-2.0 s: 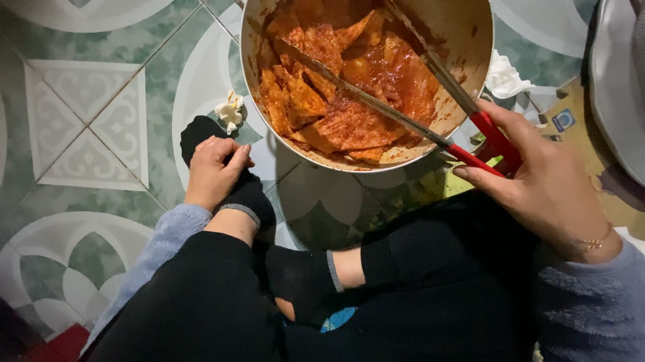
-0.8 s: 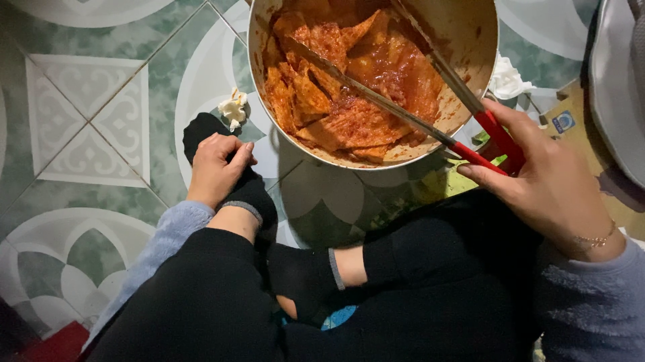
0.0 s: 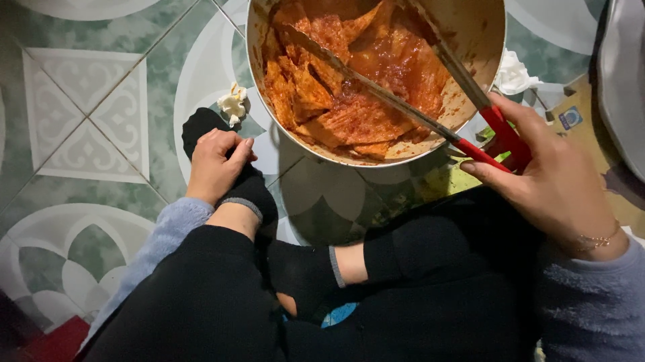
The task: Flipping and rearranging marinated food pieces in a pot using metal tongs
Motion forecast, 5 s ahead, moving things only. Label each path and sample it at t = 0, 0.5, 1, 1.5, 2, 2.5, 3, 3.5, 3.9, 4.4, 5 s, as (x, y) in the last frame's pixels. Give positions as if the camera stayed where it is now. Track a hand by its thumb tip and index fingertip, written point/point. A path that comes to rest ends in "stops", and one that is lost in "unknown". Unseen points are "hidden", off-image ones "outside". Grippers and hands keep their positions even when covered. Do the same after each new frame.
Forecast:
metal tongs with red handles: (435, 95) (436, 95) (438, 95) (437, 95) (437, 96) (438, 95) (438, 93) (439, 92) (442, 93) (460, 112) (468, 110)
right hand: (466, 173)/(485, 94) (466, 173)/(486, 94) (467, 172)/(487, 97) (466, 173)/(486, 97) (468, 172)/(487, 98) (467, 172)/(486, 96) (468, 172)/(489, 94) (471, 174)/(493, 90) (472, 170)/(500, 95) (527, 186)/(518, 105) (533, 174)/(503, 108)

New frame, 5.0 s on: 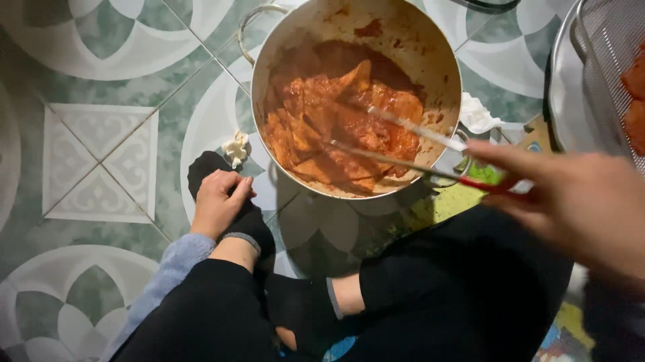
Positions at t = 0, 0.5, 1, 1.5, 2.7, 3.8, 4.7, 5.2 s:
metal tongs with red handles: (438, 153) (442, 129) (436, 133) (430, 134) (478, 67) (505, 90) (525, 91) (507, 71)
broad ridged marinated slice: hidden (326, 92) (326, 92) (326, 95) (315, 107) stops
sauce-soaked marinated slice: hidden hidden hidden hidden (368, 87) (370, 61) (335, 34) (335, 34)
right hand: (498, 204)/(466, 151) (506, 177)/(496, 123) (494, 176)/(480, 130) (484, 175)/(465, 135) (549, 107)/(531, 52) (592, 119)/(554, 84) (605, 137)/(575, 81) (587, 111)/(558, 54)

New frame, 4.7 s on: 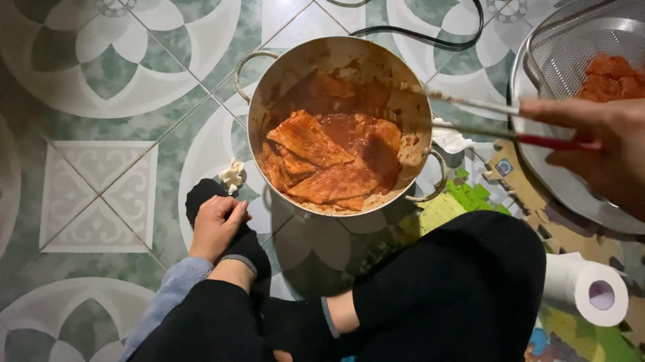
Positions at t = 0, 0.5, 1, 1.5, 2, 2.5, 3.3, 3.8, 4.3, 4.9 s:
metal tongs with red handles: (484, 119) (466, 103) (448, 110) (453, 117) (445, 134) (429, 163) (450, 149) (423, 168) stops
broad ridged marinated slice: (306, 140) (306, 140) (306, 140) (306, 140) (316, 123) stops
rounded marinated slice: (381, 141) (378, 133) (353, 80) stops
right hand: (553, 154)/(521, 110) (535, 133)/(505, 89) (499, 129)/(480, 100) (512, 145)/(488, 106) (498, 165)/(480, 125) (488, 186)/(460, 146) (513, 165)/(482, 136) (496, 177)/(458, 149) (490, 199)/(458, 152) (476, 200)/(452, 155)

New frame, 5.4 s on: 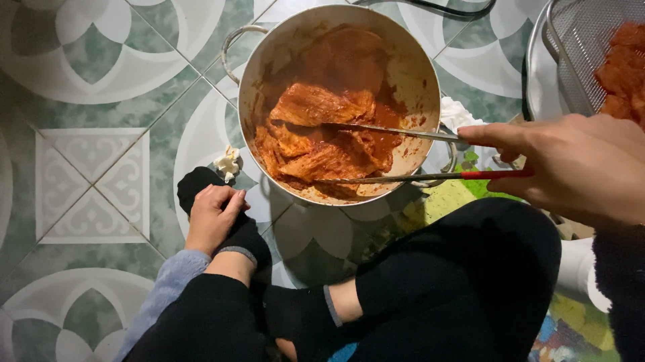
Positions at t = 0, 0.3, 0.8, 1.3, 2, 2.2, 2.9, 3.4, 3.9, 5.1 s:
metal tongs with red handles: (431, 156) (431, 156) (426, 159) (426, 159) (424, 159) (424, 160) (418, 162) (415, 164) (414, 164) (405, 163)
right hand: (496, 187)/(463, 138) (497, 185)/(463, 138) (489, 188)/(459, 142) (489, 188)/(458, 144) (488, 188)/(456, 142) (485, 189)/(456, 142) (488, 194)/(452, 143) (483, 196)/(449, 145) (482, 192)/(449, 143) (463, 194)/(433, 143)

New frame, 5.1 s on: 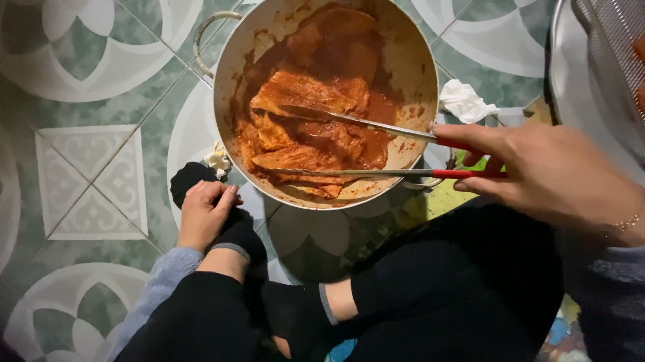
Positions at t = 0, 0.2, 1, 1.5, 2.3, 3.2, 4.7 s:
metal tongs with red handles: (403, 152) (404, 151) (451, 129) (438, 128) (429, 125) (413, 145) (402, 136)
right hand: (466, 186)/(435, 129) (472, 184)/(439, 129) (527, 167)/(495, 105) (516, 163)/(483, 105) (502, 159)/(470, 103) (486, 192)/(461, 128) (463, 175)/(440, 115)

